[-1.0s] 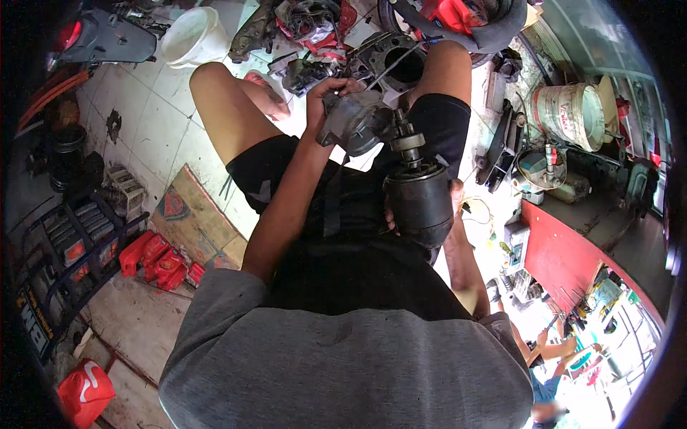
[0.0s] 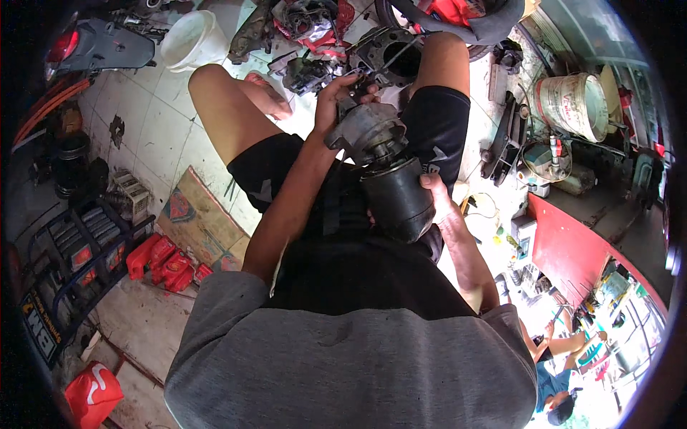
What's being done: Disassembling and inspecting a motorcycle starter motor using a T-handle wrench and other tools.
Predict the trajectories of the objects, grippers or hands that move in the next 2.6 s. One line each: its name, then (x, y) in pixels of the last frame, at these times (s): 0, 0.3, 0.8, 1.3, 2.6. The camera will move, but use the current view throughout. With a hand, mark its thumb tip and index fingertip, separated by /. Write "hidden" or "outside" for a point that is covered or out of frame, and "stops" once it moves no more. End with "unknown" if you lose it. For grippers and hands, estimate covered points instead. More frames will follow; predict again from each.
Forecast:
black cylindrical starter motor body with shaft: (397, 195) (404, 206) (415, 211) (411, 206) (406, 187)
silver metal starter motor housing: (366, 128) (376, 138) (389, 136) (386, 126) (340, 98)
left hand: (355, 75)/(366, 85) (349, 74)/(360, 72) (346, 88)/(364, 64) (360, 87)/(374, 67) (295, 74)/(332, 51)
right hand: (426, 180)/(384, 176) (433, 184)/(395, 178) (435, 169)/(403, 159) (430, 205)/(402, 186) (400, 237)/(405, 155)

